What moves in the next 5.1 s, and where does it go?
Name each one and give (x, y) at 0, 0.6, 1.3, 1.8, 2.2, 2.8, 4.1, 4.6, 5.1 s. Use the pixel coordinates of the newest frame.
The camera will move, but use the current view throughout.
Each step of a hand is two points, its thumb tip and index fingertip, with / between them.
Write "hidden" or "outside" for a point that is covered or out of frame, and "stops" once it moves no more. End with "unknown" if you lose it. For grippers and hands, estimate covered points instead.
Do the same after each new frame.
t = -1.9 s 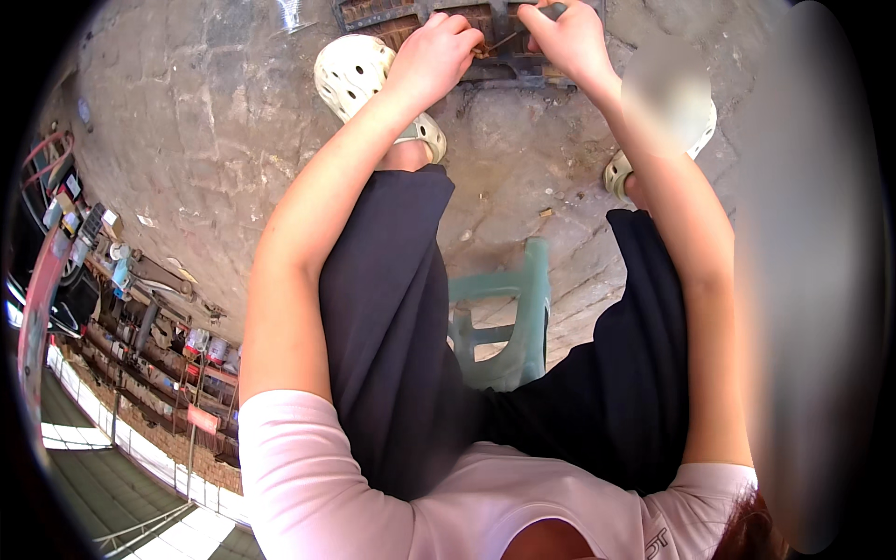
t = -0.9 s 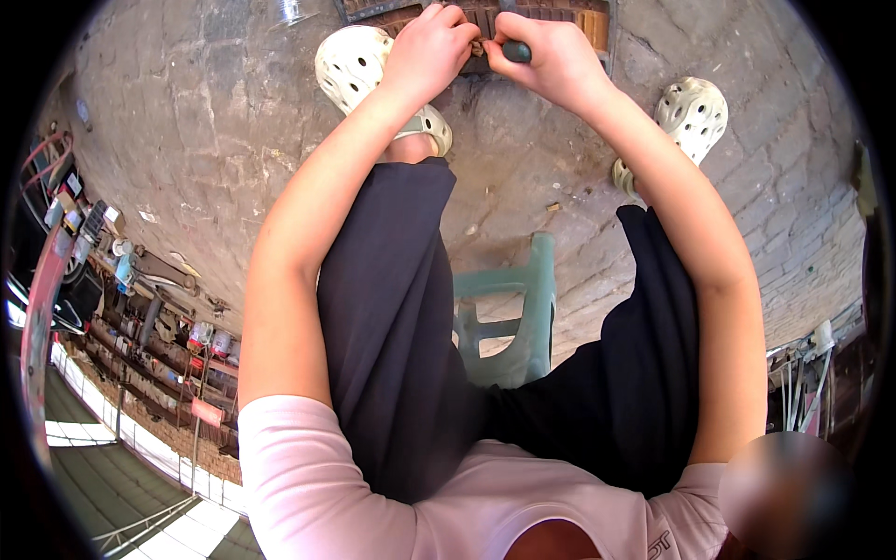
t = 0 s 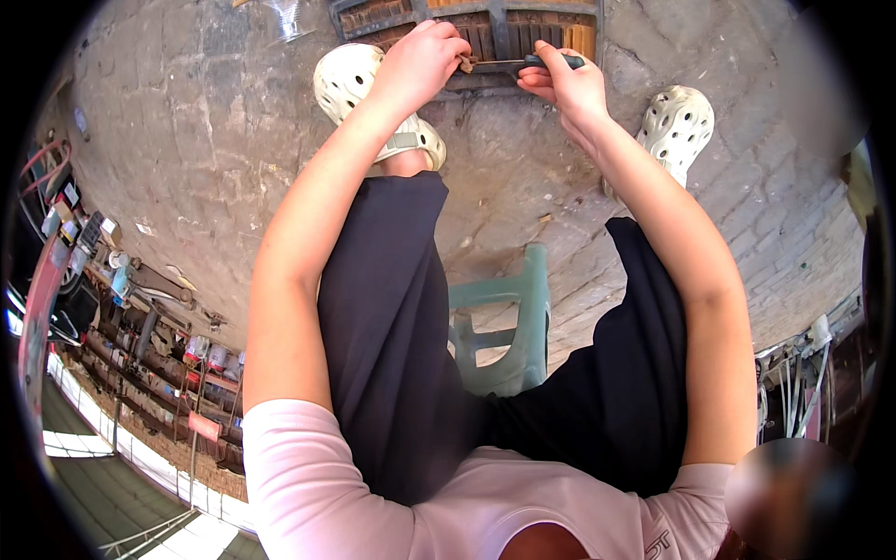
green-handled screwdriver: (526, 62) (521, 57) (506, 47) (513, 22) (513, 41) (483, 58) (501, 54) (538, 43) (464, 145)
crumpled brown rag: (465, 63) (455, 66) (457, 65) (427, 26) (445, 63) (445, 63) (440, 73) (464, 59) (464, 60)
left hand: (455, 59)/(462, 50) (444, 62)/(450, 53) (446, 62)/(451, 52) (414, 21)/(417, 11) (436, 60)/(439, 50) (440, 63)/(446, 51) (430, 73)/(443, 67) (456, 54)/(450, 46) (457, 57)/(450, 45)
right hand: (534, 43)/(534, 57) (501, 52)/(511, 54) (487, 44)/(505, 45) (538, 12)/(530, 24) (518, 25)/(526, 38) (470, 50)/(486, 47) (513, 32)/(507, 40) (533, 28)/(541, 40) (492, 125)/(487, 107)

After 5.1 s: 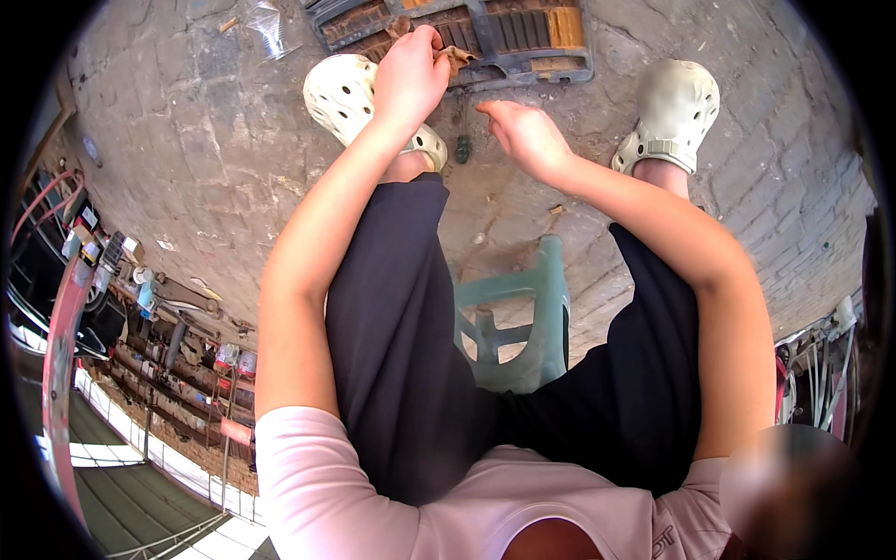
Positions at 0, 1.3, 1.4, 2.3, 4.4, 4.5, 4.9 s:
green-handled screwdriver: (462, 143) (501, 117) (510, 92) (494, 101) (470, 69) (471, 74) (467, 83)
crumpled brown rag: (452, 57) (455, 56) (396, 36) (452, 60) (452, 42) (452, 45) (448, 58)
left hand: (445, 55)/(437, 44) (459, 58)/(448, 38) (486, 84)/(477, 63) (443, 59)/(441, 47) (442, 42)/(435, 38) (442, 47)/(437, 44) (442, 53)/(438, 49)
right hand: (488, 120)/(481, 103) (490, 85)/(510, 87) (519, 37)/(535, 48) (495, 107)/(496, 119) (492, 113)/(480, 59) (495, 120)/(481, 65) (495, 127)/(481, 75)

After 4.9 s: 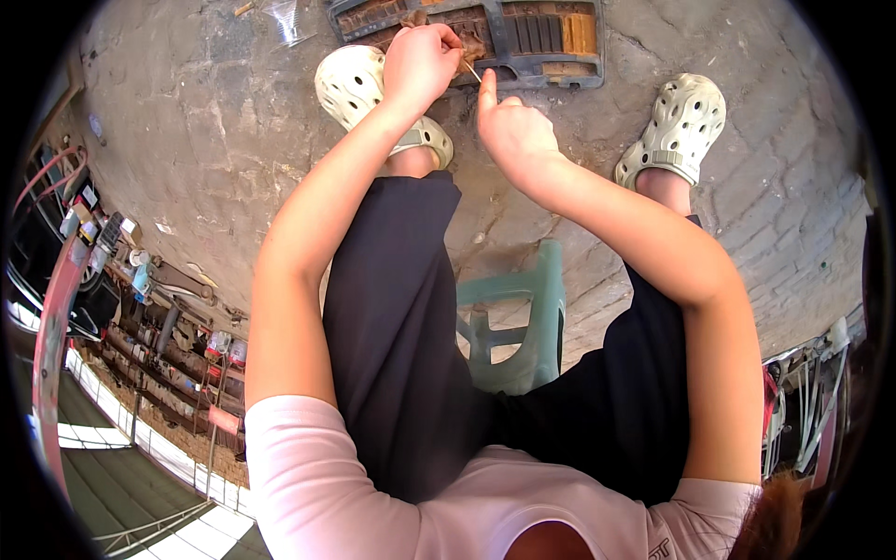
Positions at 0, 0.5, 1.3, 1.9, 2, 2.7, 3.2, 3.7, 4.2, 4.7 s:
green-handled screwdriver: (479, 80) (526, 53) (484, 71) (493, 56) (490, 64) (463, 36) (484, 62) (472, 69) (492, 65) (485, 65)
crumpled brown rag: (462, 53) (424, 34) (453, 57) (451, 35) (454, 36) (438, 20) (450, 47) (446, 45) (462, 48) (465, 45)
left hand: (456, 48)/(453, 44) (426, 36)/(421, 18) (453, 60)/(441, 47) (451, 43)/(430, 20) (453, 45)/(434, 21) (441, 25)/(430, 16) (453, 53)/(440, 45) (454, 53)/(439, 51) (464, 54)/(451, 44) (468, 53)/(455, 46)
right hand: (504, 125)/(494, 73) (529, 76)/(538, 58) (520, 114)/(490, 71) (528, 97)/(501, 58) (524, 104)/(494, 66) (491, 84)/(470, 39) (510, 100)/(491, 64) (495, 121)/(481, 73) (529, 121)/(498, 67) (511, 118)/(493, 71)

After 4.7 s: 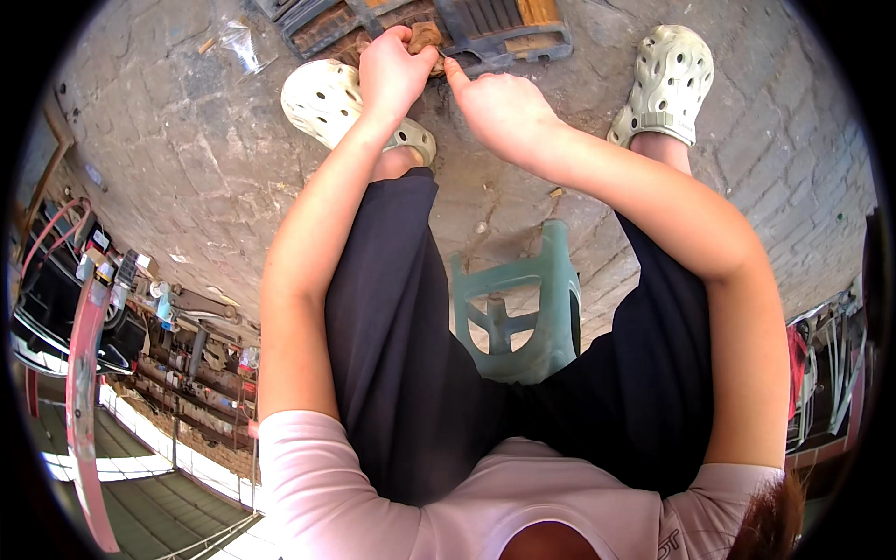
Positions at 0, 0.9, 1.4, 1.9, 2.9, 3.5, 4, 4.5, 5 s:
green-handled screwdriver: (447, 57) (448, 56) (449, 55) (448, 63) hidden (484, 93) (543, 30) (490, 70) (504, 76)
crumpled brown rag: (426, 41) (422, 46) (421, 40) (421, 42) (426, 41) (373, 48) (511, 126) (507, 106) (557, 35)
left hand: (430, 48)/(417, 43) (428, 50)/(416, 48) (427, 47)/(412, 40) (426, 47)/(414, 41) (428, 49)/(415, 41) (358, 46)/(360, 43) (498, 130)/(506, 121) (494, 121)/(509, 90) (407, 60)/(401, 47)
right hand: (482, 106)/(457, 61) (461, 103)/(463, 85) (484, 96)/(468, 70) (457, 122)/(466, 91) (441, 116)/(450, 102) (510, 138)/(497, 113) (559, 73)/(541, 51) (524, 87)/(509, 72) (558, 29)/(557, 25)

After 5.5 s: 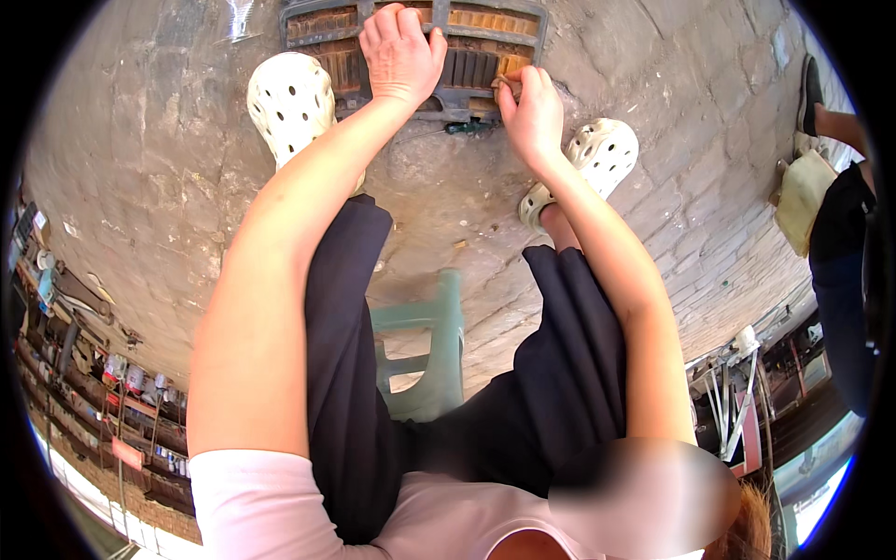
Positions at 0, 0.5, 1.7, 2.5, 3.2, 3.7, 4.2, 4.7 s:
crumpled brown rag: (507, 83) (510, 66) (507, 82) (515, 51) (531, 90) (532, 82) (521, 80) (518, 86)
right hand: (500, 86)/(512, 78) (497, 73)/(513, 67) (498, 84)/(514, 80) (507, 47)/(524, 46) (530, 95)/(535, 81) (516, 80)/(529, 76) (509, 83)/(523, 75) (507, 84)/(521, 83)

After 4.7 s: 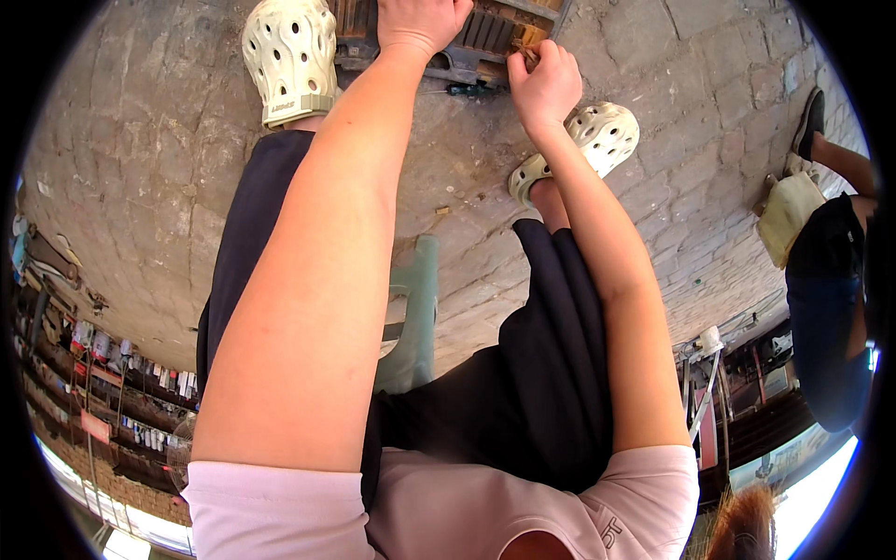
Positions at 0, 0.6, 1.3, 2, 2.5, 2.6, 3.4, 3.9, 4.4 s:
crumpled brown rag: (529, 57) (543, 33) (543, 31) (538, 35) (526, 44) (522, 50) (545, 24) (524, 55) (551, 37)
right hand: (517, 54)/(533, 55) (526, 36)/(543, 37) (527, 29)/(544, 32) (525, 37)/(541, 36) (515, 54)/(531, 52) (516, 52)/(531, 51) (528, 24)/(546, 24) (514, 60)/(529, 58) (540, 36)/(556, 37)

